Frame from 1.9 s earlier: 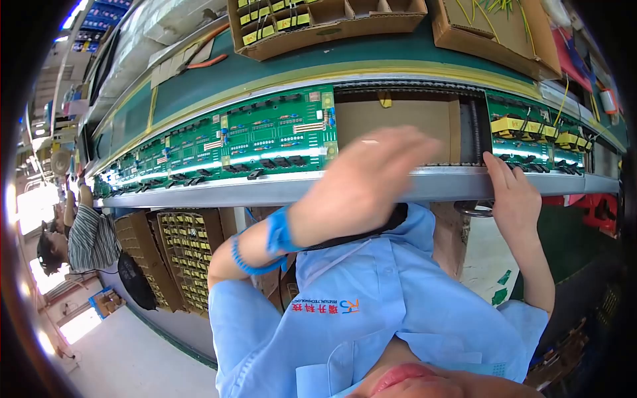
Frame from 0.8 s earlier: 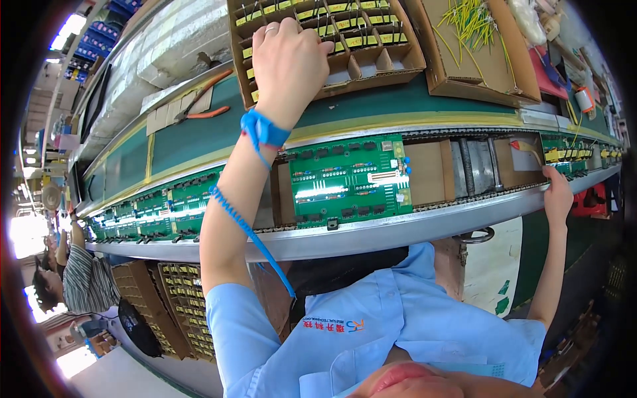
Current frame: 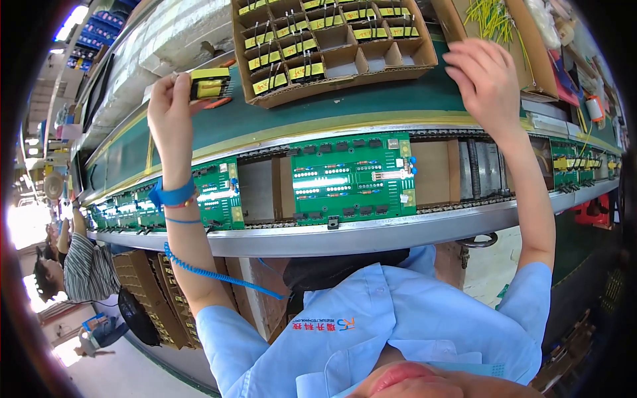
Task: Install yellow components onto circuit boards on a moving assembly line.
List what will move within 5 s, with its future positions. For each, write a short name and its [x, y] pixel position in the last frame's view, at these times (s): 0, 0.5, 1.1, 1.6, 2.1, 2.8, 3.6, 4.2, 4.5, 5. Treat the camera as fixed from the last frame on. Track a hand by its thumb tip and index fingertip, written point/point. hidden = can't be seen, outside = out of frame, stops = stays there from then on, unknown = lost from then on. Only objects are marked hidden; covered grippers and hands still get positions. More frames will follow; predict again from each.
yellow transformer: [209, 84] [296, 134] [312, 172] [344, 176] [353, 176] hidden hidden hidden hidden [372, 175]
yellow transformer: [403, 32] hidden hidden hidden hidden [425, 151] [401, 169] [401, 176] [396, 174] [403, 173]
left hand: [182, 75]/[187, 72] [273, 140]/[290, 116] [308, 188]/[306, 153] [325, 191]/[343, 158] [330, 191]/[344, 164] [366, 182]/[384, 130] [368, 175]/[384, 127] [366, 189]/[383, 129] [366, 182]/[388, 127] [368, 146]/[368, 120]
right hand: [458, 66]/[456, 56] [405, 26]/[424, 25] [421, 20]/[431, 21] [414, 59]/[414, 25] [424, 57]/[414, 29] [432, 158]/[420, 132] [420, 177]/[399, 153] [416, 182]/[404, 166] [408, 180]/[402, 163] [448, 141]/[436, 109]

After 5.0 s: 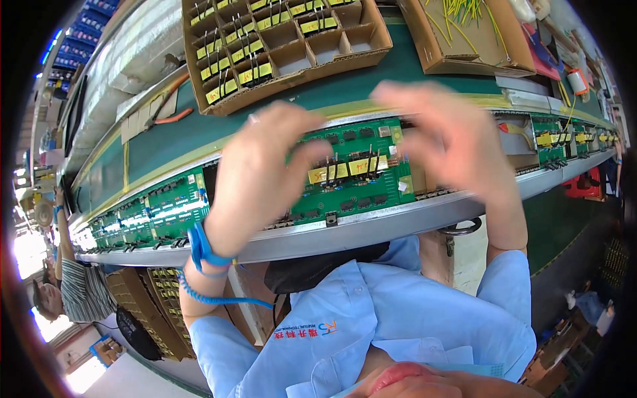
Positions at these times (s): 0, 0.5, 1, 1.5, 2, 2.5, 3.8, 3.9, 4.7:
green circuit board: [338, 173] [338, 173] [338, 173] [338, 173] [338, 173] [346, 171] [345, 170] [345, 170] [479, 156]
yellow transformer: [367, 165] [367, 165] [367, 165] [367, 165] [367, 165] [361, 166] [360, 167] [363, 164] [561, 140]
yellow transformer: [318, 26] [322, 10] [241, 18] [213, 53] [262, 156] [273, 169] [304, 178] [307, 174] [448, 152]
yellow-green wire: hidden hidden [455, 22] [410, 116] [379, 128] [379, 128] [379, 128] [379, 128] hidden
left hand: [323, 141]/[319, 114] [315, 1]/[303, 2] [240, 7]/outside [208, 67]/[190, 38] [258, 171]/[245, 131] [268, 186]/[263, 150] [287, 196]/[304, 164] [291, 192]/[307, 161] [447, 171]/[469, 137]
right hand: [413, 126]/[396, 92] [447, 32]/[457, 32] [473, 19]/[471, 23] [415, 140]/[416, 139] [413, 154]/[411, 131] [383, 185]/[356, 143] [384, 177]/[363, 158] [385, 174]/[365, 155] [441, 209]/[438, 195]

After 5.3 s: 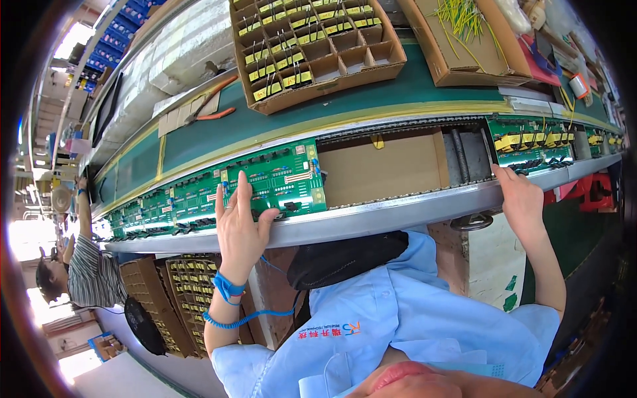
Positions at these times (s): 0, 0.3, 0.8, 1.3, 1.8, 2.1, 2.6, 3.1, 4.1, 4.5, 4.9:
green circuit board: [272, 182] [325, 172] [346, 171] stops
yellow transformer: [311, 37] [311, 37] [316, 37] [263, 38] [239, 56] [305, 154] [305, 165] [311, 169] [342, 166] [342, 167] [332, 169]
yellow transformer: [366, 22] [366, 22] [366, 22] [357, 25] [366, 35] hidden hidden hidden hidden hidden [373, 122]
left hand: [276, 206]/[241, 170] [328, 211]/[300, 162] [321, 38]/[305, 33] [244, 27]/[236, 27] [252, 58]/[238, 42] [302, 171]/[298, 138] [300, 183]/[299, 151] [303, 185]/[305, 154] [323, 183]/[337, 157] stops
right hand: [508, 189]/[498, 167] [509, 178]/[501, 162] [373, 19]/[381, 16] [367, 20]/[377, 16] [371, 14]/outside [364, 20]/[367, 14] [380, 17]/[389, 12] [384, 25]/[385, 14] [405, 31]/[400, 12] [403, 30]/[400, 12] [394, 137]/[387, 109]

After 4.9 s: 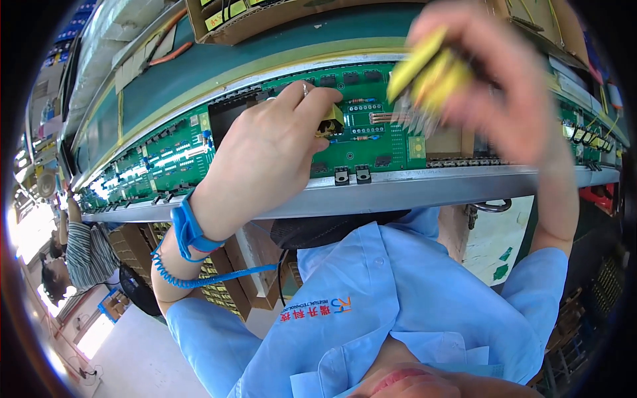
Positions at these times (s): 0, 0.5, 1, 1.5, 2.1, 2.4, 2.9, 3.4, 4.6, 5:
green circuit board: [346, 122] [346, 122] [346, 122] [346, 122] [346, 122] [346, 122] [346, 122] [346, 122] [397, 121] [396, 121]
yellow transformer: [330, 121] [333, 119] [335, 117] [362, 117] [396, 119] stops
yellow transformer: [431, 80] [399, 162] [399, 158] [501, 107] [469, 94] [462, 98] [464, 98] [447, 113] [427, 124] [424, 123]
yellow transformer: hidden hidden hidden hidden hidden hidden hidden [315, 64] [302, 106] [323, 119]
left hand: [315, 135]/[336, 100] [327, 137]/[343, 99] [326, 140]/[348, 108] [394, 99]/[411, 48] outside unknown
right hand: [443, 100]/[435, 46] [398, 178]/[396, 131] [403, 175]/[399, 126] [505, 131]/[496, 81] [477, 112]/[469, 71] [471, 117]/[461, 76] [473, 112]/[462, 74] [462, 128]/[451, 92] [440, 133]/[434, 101] [435, 135]/[430, 103]

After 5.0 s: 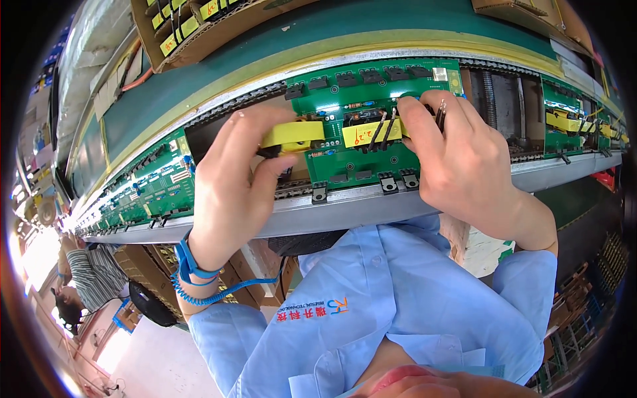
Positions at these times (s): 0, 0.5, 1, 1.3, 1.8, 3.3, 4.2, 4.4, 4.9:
green circuit board: [376, 122] [376, 122] [376, 122] [376, 122] [376, 122] [376, 122] [376, 122] [466, 116] [598, 148]
yellow transformer: [293, 137] [331, 134] [345, 135] [355, 136] [371, 138] [350, 151] [402, 158] [478, 146] [594, 146]
yellow-green wire: hidden hidden hidden hidden hidden [479, 102] [530, 123] [530, 123] hidden
left hand: [280, 155]/[282, 113] [301, 153]/[320, 110] [306, 154]/[331, 115] [315, 155]/[329, 120] [317, 156]/[330, 118] [308, 161]/[299, 109] [317, 171]/[292, 88] [399, 165]/[401, 75] [442, 174]/[467, 96]
right hand: [420, 136]/[411, 103] [420, 135]/[409, 100] [421, 136]/[409, 101] [420, 135]/[407, 102] [439, 133]/[429, 73] [489, 102]/[496, 101] [441, 225]/[426, 213] [408, 214]/[387, 195] [482, 166]/[474, 140]

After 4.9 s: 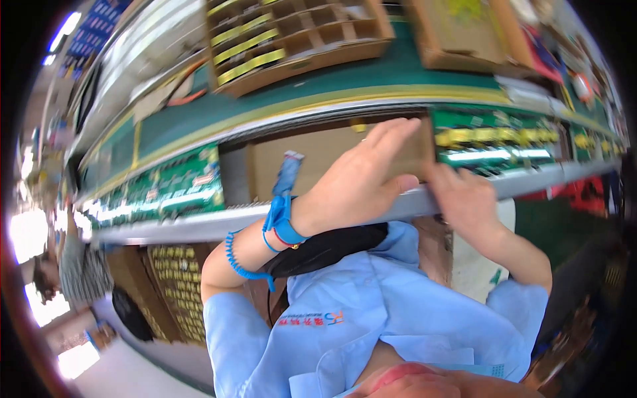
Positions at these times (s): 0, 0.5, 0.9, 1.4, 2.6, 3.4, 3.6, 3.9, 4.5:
green circuit board: [187, 185] [195, 182] [275, 164] [332, 156] stops
yellow transformer: hidden hidden hidden hidden hidden [270, 136] [293, 154] stops
yellow transformer: hidden hidden hidden hidden outside [425, 7] [423, 66] [425, 89] [416, 94]
left hand: [401, 182]/[410, 123] [180, 189]/[148, 182] [266, 195]/[217, 158] outside [216, 94]/[204, 88] [273, 152]/[267, 118] [288, 168]/[287, 136] stops
right hand: [442, 188]/[432, 166] [518, 168]/[509, 145] [437, 60]/[434, 50] outside outside [428, 16]/outside [433, 80]/[426, 43] [433, 100]/[426, 66] [424, 107]/[416, 76]

